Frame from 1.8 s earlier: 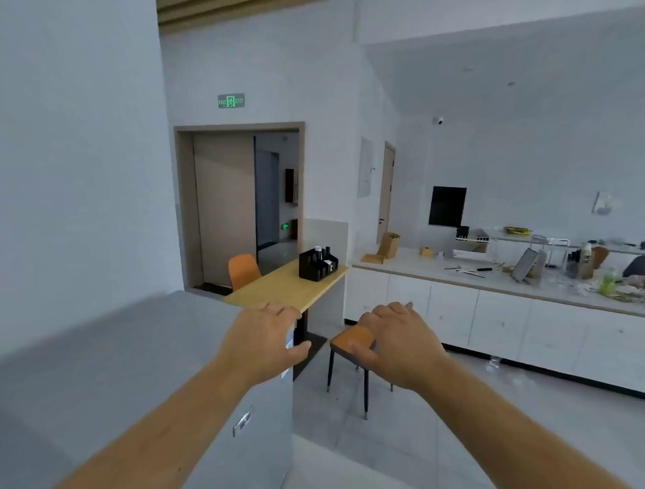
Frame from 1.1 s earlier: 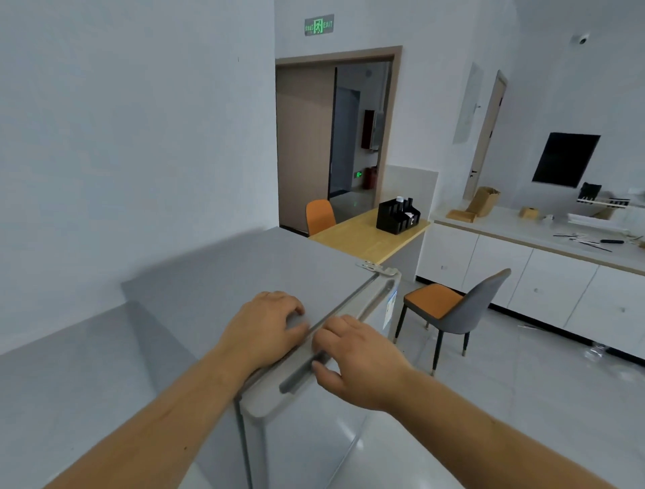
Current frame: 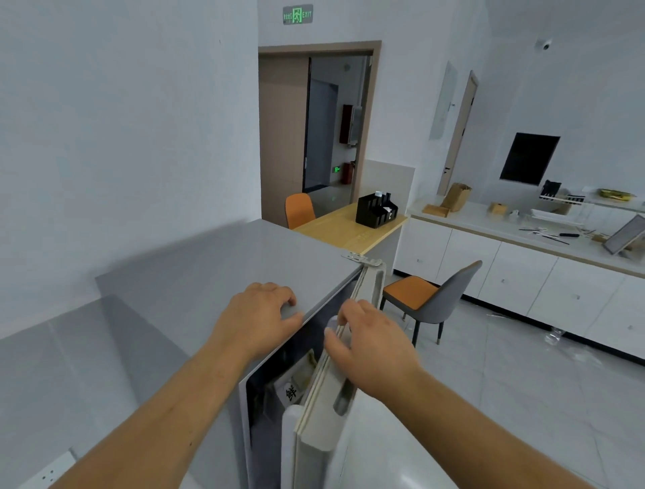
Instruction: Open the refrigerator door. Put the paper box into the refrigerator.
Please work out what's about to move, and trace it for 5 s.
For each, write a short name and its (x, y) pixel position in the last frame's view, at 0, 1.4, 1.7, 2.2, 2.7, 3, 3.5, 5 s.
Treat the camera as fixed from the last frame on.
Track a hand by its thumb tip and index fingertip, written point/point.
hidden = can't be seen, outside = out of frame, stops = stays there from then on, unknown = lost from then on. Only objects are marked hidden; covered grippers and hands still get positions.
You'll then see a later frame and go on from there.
gray mini refrigerator door: (338, 413) (442, 401) (439, 399) (440, 376) stops
white and yellow paper carton: (294, 385) (294, 385) (294, 385) (294, 385) (294, 385) (304, 381) (302, 390) (304, 343)
left hand: (302, 311)/(294, 303) (300, 311)/(299, 308) (299, 312)/(298, 309) (331, 368)/(327, 342) (334, 421)/(319, 390) (312, 398)/(296, 372) (287, 389)/(284, 386) (311, 359)/(304, 359)
right hand: (327, 328)/(338, 327) (477, 348)/(481, 326) (478, 347)/(486, 326) (482, 356)/(478, 329) (382, 406)/(376, 388) (329, 379)/(337, 389) (294, 371)/(303, 392) (315, 341)/(308, 333)

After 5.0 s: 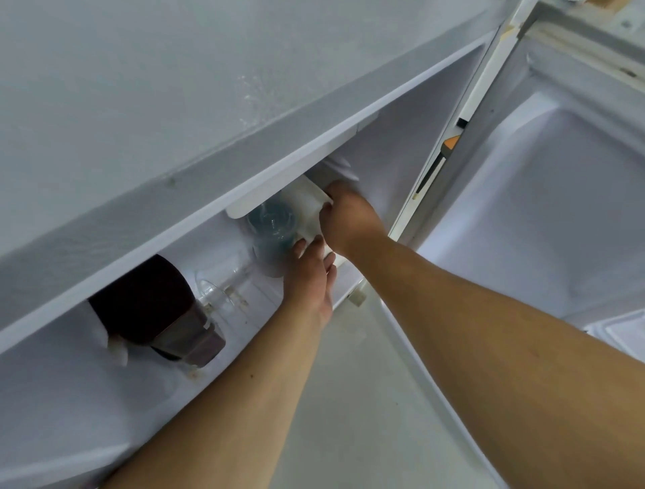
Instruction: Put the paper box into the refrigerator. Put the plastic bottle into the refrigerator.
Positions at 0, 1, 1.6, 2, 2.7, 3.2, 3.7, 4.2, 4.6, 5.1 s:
white and yellow paper carton: (314, 212) (320, 228) stops
shallow clear plastic cup: (272, 219) (268, 225) (290, 282) (290, 296) (283, 306) stops
tall clear plastic cup: (224, 290) (224, 290) (224, 290) (224, 290) (224, 290) (234, 292) (279, 290) (292, 280) (291, 288) hidden
left hand: (323, 240)/(314, 235) (249, 232)/(242, 223) (275, 295)/(270, 287) (279, 310)/(273, 305) (280, 328)/(251, 304) (272, 310)/(241, 286) (281, 326)/(269, 304) (288, 319)/(281, 289) (282, 318)/(276, 297) (176, 339)/(214, 334)
right hand: (333, 211)/(324, 195) (296, 210)/(292, 193) (321, 257)/(314, 252) (315, 282)/(309, 276) (311, 294)/(311, 278) (313, 316)/(300, 311) (281, 296)/(311, 267) (287, 296)/(305, 253) (285, 304)/(305, 257) (182, 264)/(201, 259)

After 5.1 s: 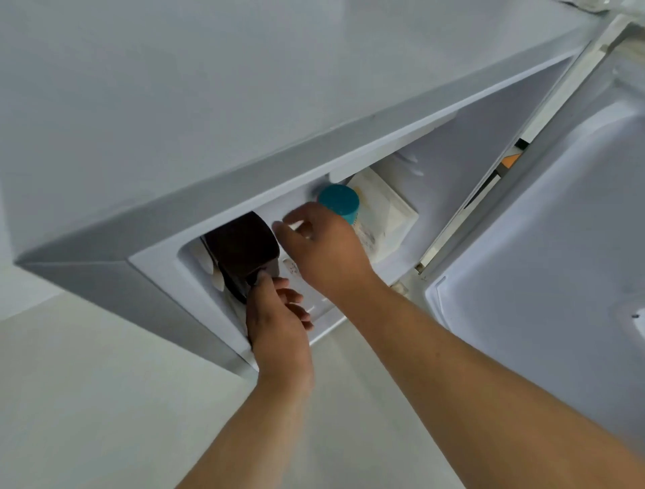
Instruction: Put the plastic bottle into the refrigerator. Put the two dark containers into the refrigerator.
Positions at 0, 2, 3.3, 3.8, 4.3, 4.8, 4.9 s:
dark brown lidded container: (245, 250) (284, 253) (311, 241) (311, 241) (304, 248) (312, 257) (312, 257)
dark brown lidded container: (242, 290) (242, 290) (248, 268) (261, 259) (268, 270) stops
left hand: (264, 279)/(289, 283) (325, 338)/(316, 320) unknown
right hand: (278, 218)/(288, 219) (282, 278)/(283, 261) (252, 297)/(232, 269) (263, 286)/(246, 260) (321, 255)/(318, 231) (350, 263)/(356, 229) (360, 267)/(370, 234)

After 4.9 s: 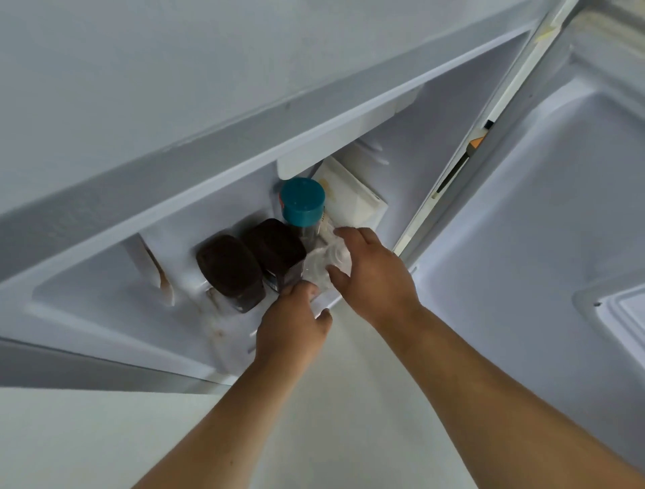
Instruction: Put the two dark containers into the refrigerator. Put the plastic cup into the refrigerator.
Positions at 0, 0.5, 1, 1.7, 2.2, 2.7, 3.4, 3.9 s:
shallow clear plastic cup: (326, 266) (385, 322) (394, 335) (410, 379) outside outside (205, 474) (206, 445)
tall clear plastic cup: (328, 237) (337, 243) (336, 243) (363, 372) outside outside (107, 486) (119, 450)
left hand: (327, 308)/(316, 288) (343, 288)/(332, 236) (333, 295)/(330, 256) (359, 391)/(352, 322) outside/(364, 441) outside outside/(147, 412) (134, 468)/(152, 393)
right hand: (328, 265)/(337, 229) (374, 328)/(389, 294) (384, 343)/(401, 309) (410, 389)/(425, 344) outside/(463, 477) outside outside/(207, 446) (187, 476)/(206, 420)

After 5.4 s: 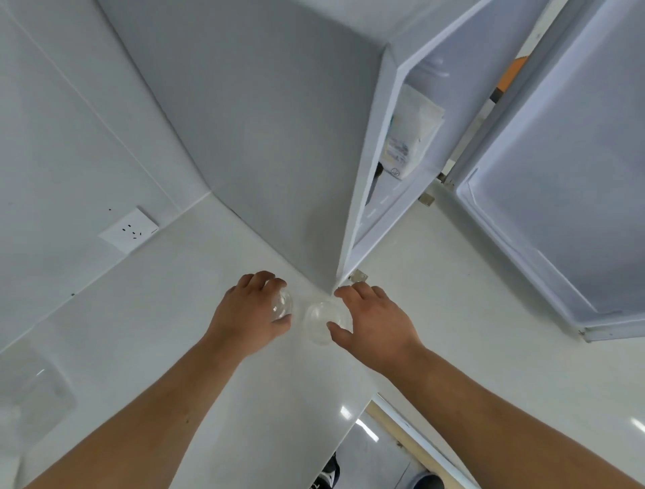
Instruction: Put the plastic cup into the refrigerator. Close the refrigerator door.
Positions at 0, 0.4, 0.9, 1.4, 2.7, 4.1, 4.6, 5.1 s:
gray mini refrigerator door: (574, 192) (574, 192) (574, 192) (574, 192) (617, 197) (523, 181) (510, 176) (515, 165)
shallow clear plastic cup: (324, 322) (338, 331) (338, 331) hidden hidden hidden hidden hidden
left hand: (288, 320)/(280, 286) (356, 309)/(340, 290) (535, 250)/(490, 193) outside outside outside outside outside
right hand: (330, 322)/(338, 291) (394, 296)/(399, 270) (556, 236)/(552, 186) outside outside outside outside outside

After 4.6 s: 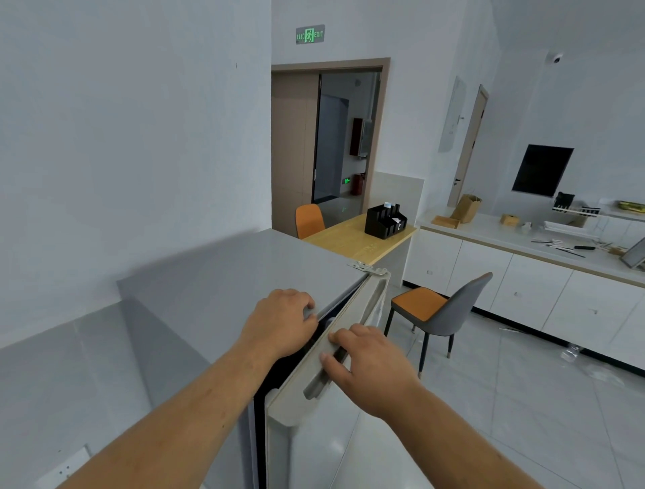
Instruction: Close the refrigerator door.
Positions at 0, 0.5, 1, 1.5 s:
gray mini refrigerator door: (328, 413) (317, 410) (317, 407) (340, 384)
left hand: (313, 312)/(312, 304) (314, 311)/(313, 303) (319, 308)/(315, 303) (399, 293)/(380, 262)
right hand: (323, 351)/(329, 339) (307, 349)/(315, 332) (315, 342)/(319, 330) (404, 291)/(414, 255)

